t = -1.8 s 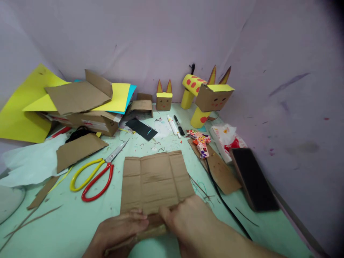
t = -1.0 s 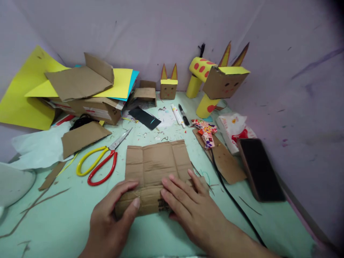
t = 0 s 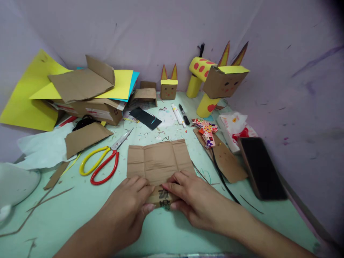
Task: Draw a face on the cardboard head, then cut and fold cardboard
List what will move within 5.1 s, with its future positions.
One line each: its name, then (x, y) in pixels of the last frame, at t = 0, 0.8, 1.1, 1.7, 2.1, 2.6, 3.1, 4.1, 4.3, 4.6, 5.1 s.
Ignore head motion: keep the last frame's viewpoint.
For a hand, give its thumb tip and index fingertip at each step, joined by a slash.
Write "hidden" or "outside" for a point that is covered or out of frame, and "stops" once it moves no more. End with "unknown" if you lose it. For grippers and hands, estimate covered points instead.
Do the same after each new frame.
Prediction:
creased brown cardboard sheet: (160, 173) (159, 168) (159, 166) (160, 167) (159, 173) (156, 175) (156, 176) (156, 178) (164, 179) (159, 182) (158, 182)
left hand: (149, 202)/(156, 197) (161, 196)/(164, 173) (162, 194)/(162, 171) (160, 191)/(163, 170) (156, 159)/(154, 143) (157, 156)/(153, 153) (156, 152)/(157, 150) (158, 161)/(152, 158) (156, 166)/(158, 166) (170, 161)/(161, 170) (165, 166)/(167, 158)
right hand: (173, 204)/(162, 192) (169, 192)/(167, 186) (167, 193)/(164, 183) (180, 192)/(169, 188) (161, 201)/(159, 171) (156, 199)/(159, 169) (157, 199)/(159, 168) (158, 199)/(160, 170) (159, 198)/(160, 175) (159, 198)/(160, 170) (159, 200)/(158, 171)

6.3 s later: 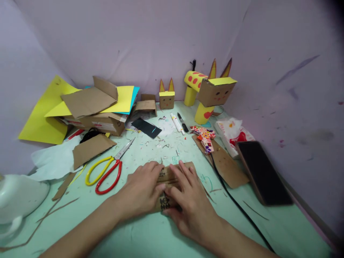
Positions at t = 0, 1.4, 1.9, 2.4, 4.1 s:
creased brown cardboard sheet: (166, 186) (174, 193) (176, 181) (178, 169) (179, 177)
left hand: (162, 183)/(165, 173) (159, 192)/(162, 178) (149, 201)/(124, 163) (165, 191)/(157, 162) (179, 203)/(175, 174)
right hand: (168, 205)/(166, 194) (183, 202)/(178, 182) unknown

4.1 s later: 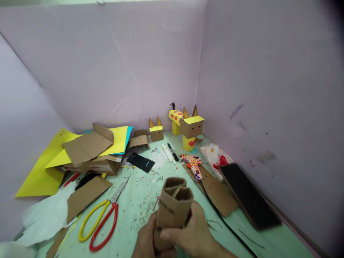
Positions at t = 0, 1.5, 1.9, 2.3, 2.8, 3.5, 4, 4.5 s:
creased brown cardboard sheet: (173, 214) (169, 214) (161, 201) (157, 199) (158, 203) (159, 206) (157, 211) (153, 221)
left hand: (176, 245)/(171, 211) (170, 225)/(170, 209) (158, 217)/(158, 200) (148, 211)/(148, 199) (138, 210)/(140, 201) (141, 212)/(141, 200) (119, 215)/(117, 197) (122, 227)/(115, 196)
right hand: (159, 230)/(165, 200) (172, 178)/(166, 183) (165, 196)/(168, 183) (172, 185)/(171, 175) (169, 183)/(164, 184) (168, 187)/(165, 187) (170, 192)/(165, 196) (171, 194)/(166, 191)

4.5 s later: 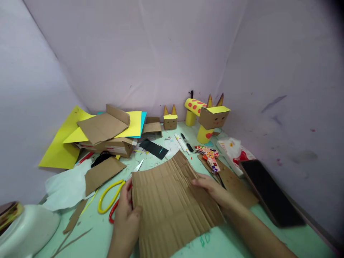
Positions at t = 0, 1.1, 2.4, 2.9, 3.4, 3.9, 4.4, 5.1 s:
creased brown cardboard sheet: (171, 204) (177, 210) (177, 186) (177, 186) (177, 184) (175, 181) stops
left hand: (140, 206)/(131, 177) (153, 249)/(174, 233) (173, 212)/(174, 227) (165, 205)/(166, 203) (165, 214)/(176, 204) (164, 207)/(175, 196) (164, 204)/(169, 190) (161, 206)/(166, 197)
right hand: (191, 182)/(184, 178) (169, 162)/(166, 161) (202, 209)/(193, 206) (192, 212)/(179, 211) (194, 218)/(175, 203) (193, 204)/(187, 189) (190, 205)/(186, 189) (202, 198)/(197, 180)

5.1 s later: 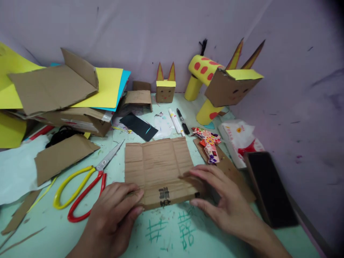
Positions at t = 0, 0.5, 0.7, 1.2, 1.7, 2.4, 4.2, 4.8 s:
creased brown cardboard sheet: (160, 173) (160, 172) (160, 172) (160, 172) (160, 170) (161, 174) (148, 170) (150, 182)
left hand: (137, 205)/(145, 195) (140, 204)/(144, 193) (138, 203)/(144, 192) (139, 204)/(144, 193) (140, 208)/(160, 193) (145, 204)/(161, 193) (139, 212)/(150, 184) (109, 182)/(126, 159)
right hand: (192, 197)/(189, 175) (187, 200)/(182, 181) (186, 198)/(182, 181) (186, 198)/(181, 180) (206, 198)/(196, 172) (207, 177)/(183, 164) (140, 213)/(140, 216) (140, 209)/(116, 228)

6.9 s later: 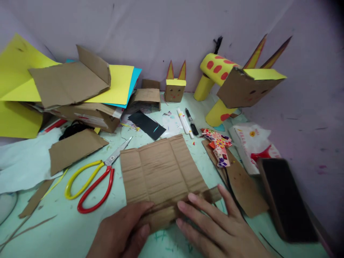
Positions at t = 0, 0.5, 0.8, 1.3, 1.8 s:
creased brown cardboard sheet: (164, 183) (161, 179) (160, 175) (158, 171) (160, 171)
right hand: (202, 232)/(177, 222) (184, 208)/(169, 199) (181, 201)/(167, 190) (174, 186)/(164, 181) (215, 178)/(211, 171)

